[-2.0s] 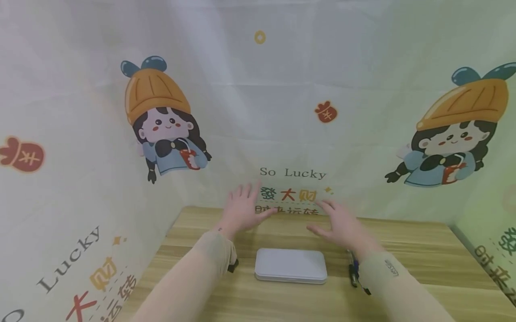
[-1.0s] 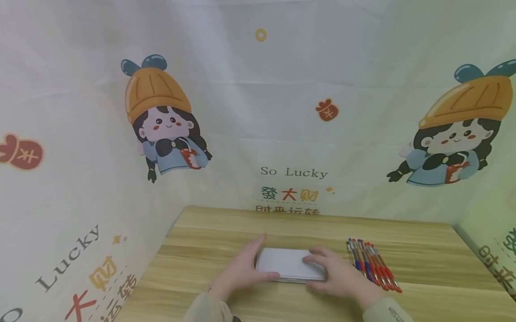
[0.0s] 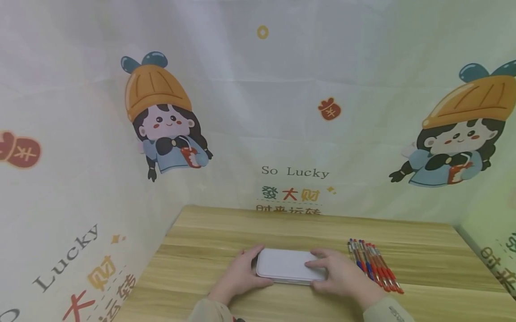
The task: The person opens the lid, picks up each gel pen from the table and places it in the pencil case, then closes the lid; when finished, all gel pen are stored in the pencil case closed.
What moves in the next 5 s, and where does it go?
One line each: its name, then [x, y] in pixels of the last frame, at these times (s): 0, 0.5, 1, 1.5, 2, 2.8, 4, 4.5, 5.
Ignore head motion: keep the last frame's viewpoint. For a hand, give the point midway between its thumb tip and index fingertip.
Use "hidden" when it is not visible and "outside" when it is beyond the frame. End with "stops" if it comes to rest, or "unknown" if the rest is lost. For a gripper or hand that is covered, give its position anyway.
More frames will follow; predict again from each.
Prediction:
white pencil case: [292, 266] [293, 266] [293, 264] [293, 259] [293, 255] stops
red gel pen: [389, 269] [389, 269] [389, 269] [389, 269] [389, 269] hidden [385, 266] [385, 266] [368, 251]
right hand: [299, 266] [300, 257] [307, 242] [307, 230] [305, 226] [335, 224] [375, 265] [374, 264] [358, 248]

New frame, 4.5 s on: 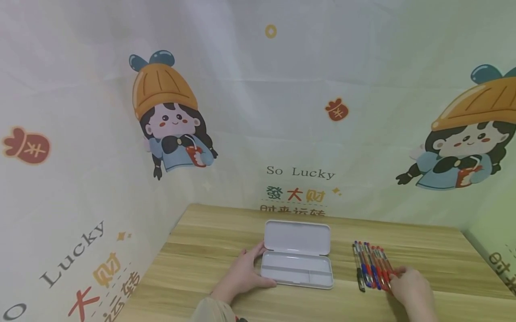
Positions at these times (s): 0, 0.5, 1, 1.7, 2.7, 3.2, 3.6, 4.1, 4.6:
red gel pen: [390, 269] [373, 254] [344, 249] [300, 255] [295, 268] stops
right hand: [379, 267] [363, 250] [333, 245] [295, 253] [293, 258] [320, 246] [344, 244] [366, 251] [372, 262]

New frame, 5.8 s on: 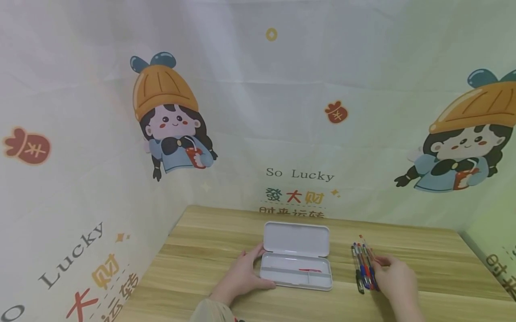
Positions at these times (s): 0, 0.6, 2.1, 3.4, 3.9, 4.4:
red gel pen: [373, 257] [347, 252] [295, 265] stops
right hand: [359, 252] [332, 246] [288, 258] [310, 248] [339, 246] [353, 250]

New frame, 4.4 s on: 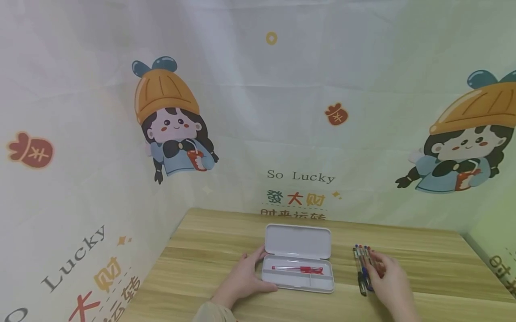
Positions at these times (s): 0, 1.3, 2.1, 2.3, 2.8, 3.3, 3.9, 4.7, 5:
red gel pen: hidden [387, 273] [375, 260] [365, 252] [343, 249] [310, 250] [299, 259] stops
right hand: [355, 252] [375, 268] [362, 255] [352, 250] [330, 244] [304, 247] [292, 255] [292, 257] [299, 250]

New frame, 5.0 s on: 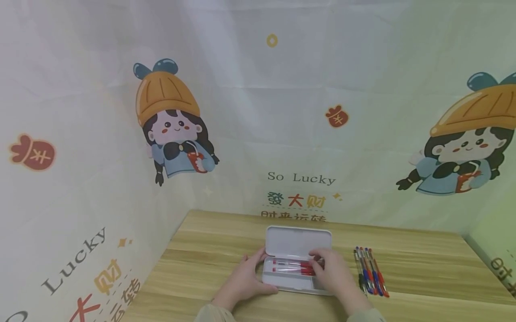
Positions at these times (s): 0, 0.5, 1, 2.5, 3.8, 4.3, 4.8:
red gel pen: [379, 273] [379, 273] hidden [378, 272] [331, 245] [307, 253] [297, 266]
right hand: [300, 252] [325, 247] [347, 251] [366, 266] [322, 241] [303, 250] [292, 263]

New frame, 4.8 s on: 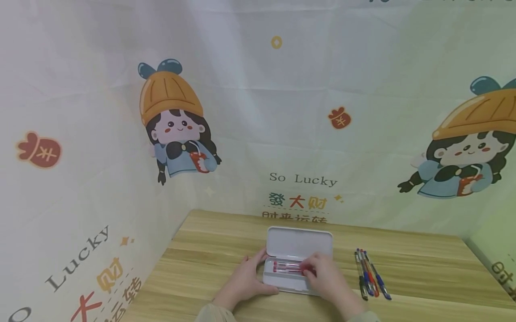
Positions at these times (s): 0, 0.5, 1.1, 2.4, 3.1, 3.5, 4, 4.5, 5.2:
blue gel pen: [377, 275] [377, 275] [377, 275] [377, 275] [377, 273] [377, 273] [377, 273] [367, 257] [326, 245]
right hand: [293, 264] [292, 265] [318, 253] [364, 263] [364, 267] [363, 268] [366, 271] [355, 255] [318, 244]

